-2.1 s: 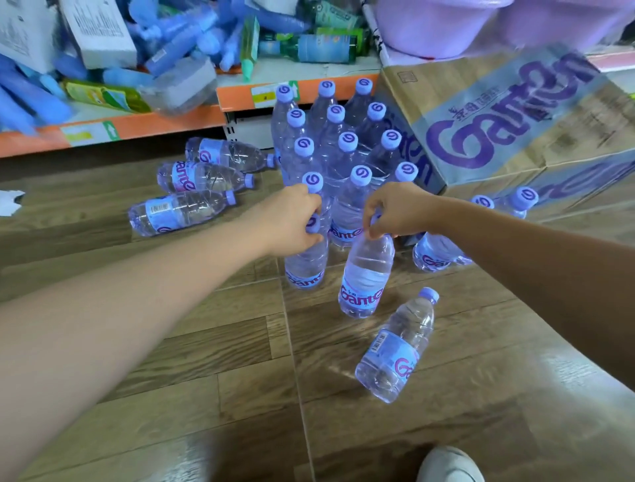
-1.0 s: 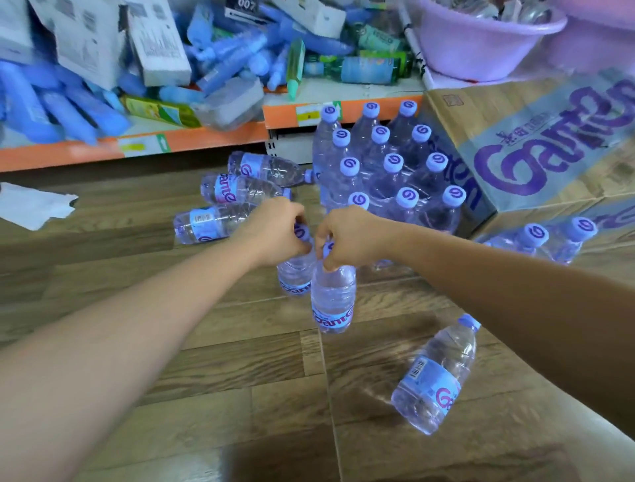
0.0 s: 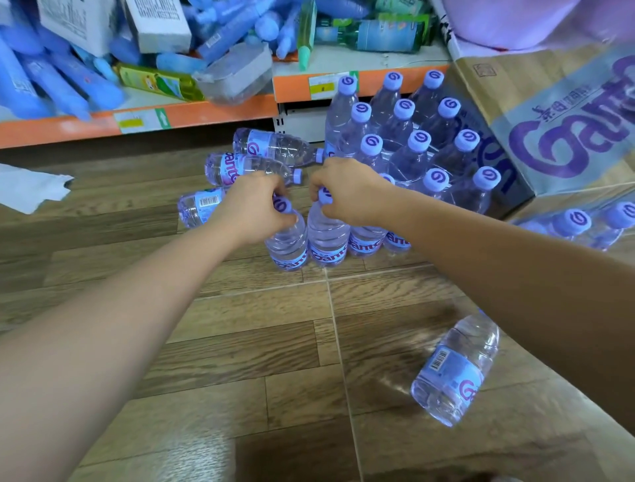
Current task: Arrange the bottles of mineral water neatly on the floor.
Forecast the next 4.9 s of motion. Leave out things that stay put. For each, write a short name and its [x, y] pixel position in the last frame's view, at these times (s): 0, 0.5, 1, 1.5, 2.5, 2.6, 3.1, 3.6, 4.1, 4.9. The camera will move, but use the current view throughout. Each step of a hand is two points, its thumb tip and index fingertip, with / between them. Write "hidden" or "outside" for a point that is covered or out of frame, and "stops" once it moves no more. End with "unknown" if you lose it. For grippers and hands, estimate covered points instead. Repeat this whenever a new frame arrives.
Ganten water bottle: [456, 369] [456, 369] [456, 369] [456, 369] [463, 375] [461, 376] [417, 393] [315, 413] [303, 408] [244, 256]
left hand: [294, 213]/[282, 198] [299, 212]/[283, 192] [300, 212]/[282, 191] [290, 190]/[276, 166] [308, 190]/[284, 171] [306, 188]/[285, 172] [252, 198]/[241, 177] [259, 204]/[253, 191] [266, 180]/[276, 177] [218, 148]/[217, 128]
right hand: [327, 201]/[314, 196] [330, 203]/[317, 197] [325, 204]/[315, 191] [369, 222]/[366, 207] [515, 331]/[519, 331] [525, 340]/[509, 332] [405, 339]/[406, 323] [301, 351]/[311, 323] [276, 340]/[283, 337] [218, 195]/[219, 200]

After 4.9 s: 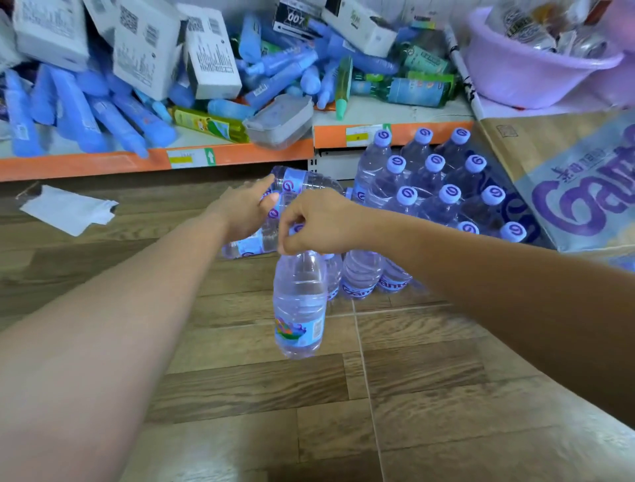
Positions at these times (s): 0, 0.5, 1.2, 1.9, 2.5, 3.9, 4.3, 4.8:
Ganten water bottle: [300, 298] [286, 175] [356, 206] [352, 210] [351, 216] [357, 226] stops
Ganten water bottle: [248, 244] [248, 244] [248, 244] [252, 237] [253, 220] [320, 232] stops
left hand: [272, 195]/[270, 175] [262, 172]/[263, 151] [311, 199]/[303, 191] [307, 226]/[309, 217] [275, 194]/[288, 187] [330, 216]/[332, 208] [317, 189]/[315, 195] [321, 217]/[333, 201]
right hand: [284, 245]/[283, 248] [281, 128]/[279, 131] [350, 189]/[348, 188] [354, 189]/[355, 180] [346, 186]/[356, 186] [346, 204]/[362, 198] [351, 172]/[354, 177] [337, 182]/[340, 189]

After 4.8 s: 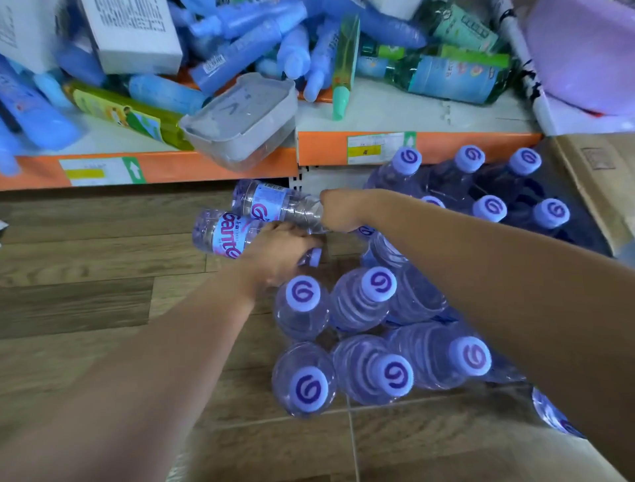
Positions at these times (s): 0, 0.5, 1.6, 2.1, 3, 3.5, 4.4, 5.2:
Ganten water bottle: [248, 238] [265, 208] [278, 239] [293, 242] [345, 250] [350, 247] [357, 232] [357, 232]
Ganten water bottle: [285, 206] [301, 211] [329, 219] [341, 218] hidden hidden [342, 180] [342, 180]
grey lidded plastic container: [241, 120] [241, 120] [237, 130] [100, 243] stops
left hand: [306, 262]/[323, 236] [284, 223]/[281, 206] [308, 201]/[287, 168] [320, 214]/[305, 182] [370, 226]/[356, 210] [377, 226]/[367, 205] [323, 253]/[303, 200] outside/[548, 355]
right hand: [330, 217]/[334, 226] [327, 228]/[316, 190] [327, 171]/[327, 167] [340, 176]/[334, 169] [349, 149]/[336, 159] [332, 157]/[327, 161] [400, 184]/[405, 163] outside

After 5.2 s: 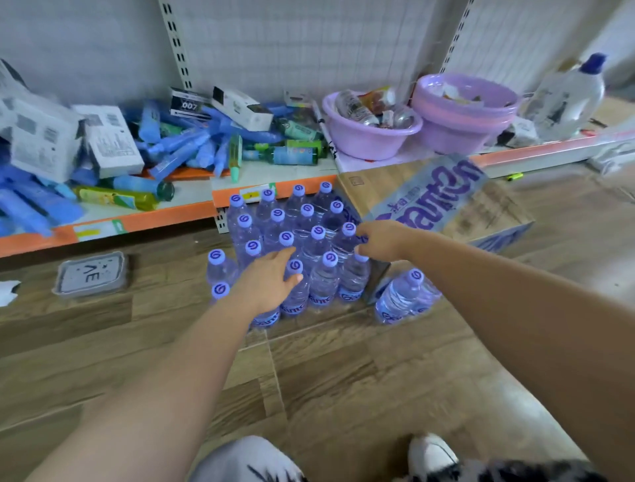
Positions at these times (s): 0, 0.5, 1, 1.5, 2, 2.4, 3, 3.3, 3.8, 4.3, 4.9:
Ganten water bottle: [323, 280] [323, 280] [332, 280] [338, 287] [399, 251] [493, 224] [516, 248] [492, 268] [475, 278] [472, 270] [472, 270]
Ganten water bottle: [354, 275] [354, 275] [357, 277] [367, 277] [451, 232] [540, 208] [562, 240] [520, 255] [501, 266] stops
left hand: [301, 271]/[294, 242] [336, 268]/[333, 240] [327, 273]/[325, 257] [331, 272]/[324, 263] [414, 204]/[381, 194] [510, 165]/[486, 169] [525, 234]/[519, 222] [483, 253]/[491, 249] [474, 263]/[463, 253] [477, 242]/[460, 230] [280, 275]/[256, 253]
right hand: [356, 244]/[357, 226] [373, 256]/[366, 253] [367, 261]/[350, 254] [366, 255]/[355, 257] [448, 190]/[430, 185] [533, 170]/[517, 163] [551, 217]/[548, 217] [517, 239]/[507, 243] [497, 252]/[482, 251] [484, 253]/[486, 234] [330, 270]/[321, 240]

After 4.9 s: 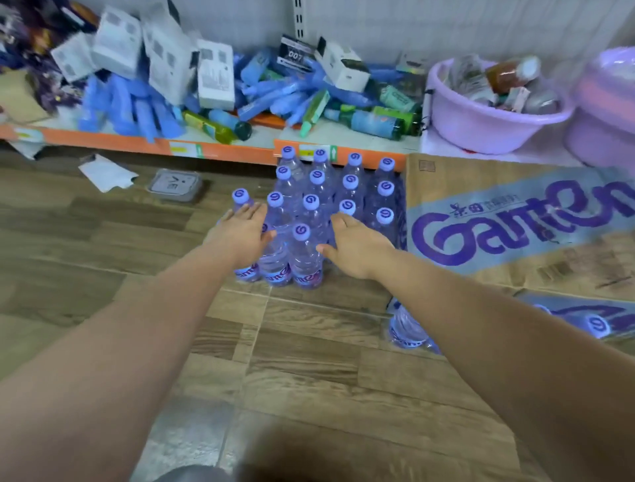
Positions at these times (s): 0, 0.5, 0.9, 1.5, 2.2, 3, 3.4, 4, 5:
Ganten water bottle: [275, 260] [275, 260] [274, 263] [301, 333] [413, 369] [413, 368] [413, 368] [420, 371] [409, 354]
Ganten water bottle: [305, 257] [305, 257] [304, 266] [342, 353] [466, 391] [460, 376] [459, 377] [468, 380] hidden
left hand: [271, 229]/[262, 201] [262, 244]/[264, 209] [251, 248]/[260, 229] [295, 313]/[294, 298] [417, 346]/[408, 349] [437, 353]/[426, 327] [433, 353]/[417, 331] [449, 355]/[430, 333] [238, 250]/[228, 217]
right hand: [318, 244]/[332, 212] [288, 249]/[289, 211] [311, 248]/[301, 229] [349, 334]/[346, 316] [484, 382]/[470, 357] [484, 363]/[477, 349] [474, 363]/[473, 347] [487, 364]/[485, 351] [280, 263]/[281, 223]

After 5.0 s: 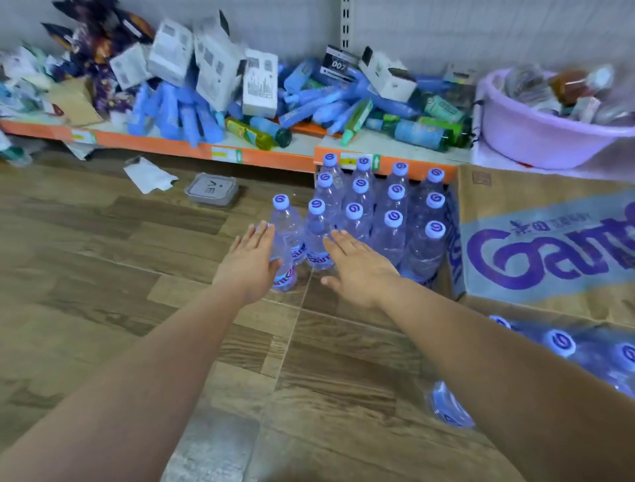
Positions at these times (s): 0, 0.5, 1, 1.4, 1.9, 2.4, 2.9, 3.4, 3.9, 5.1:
Ganten water bottle: [282, 270] [276, 265] [274, 289] [282, 366] [408, 438] outside outside outside [610, 449] hidden
Ganten water bottle: [288, 225] [289, 238] [287, 257] [327, 369] [455, 474] outside outside outside outside hidden
left hand: [278, 255]/[269, 221] [272, 240]/[264, 231] [254, 272]/[257, 259] [277, 345]/[276, 330] [413, 429]/[418, 416] outside outside outside outside/[633, 406] [334, 239]/[323, 197]
right hand: [322, 272]/[325, 231] [284, 217]/[269, 190] [281, 239]/[276, 233] [324, 350]/[313, 335] [468, 463]/[449, 438] outside outside outside outside [416, 261]/[433, 215]

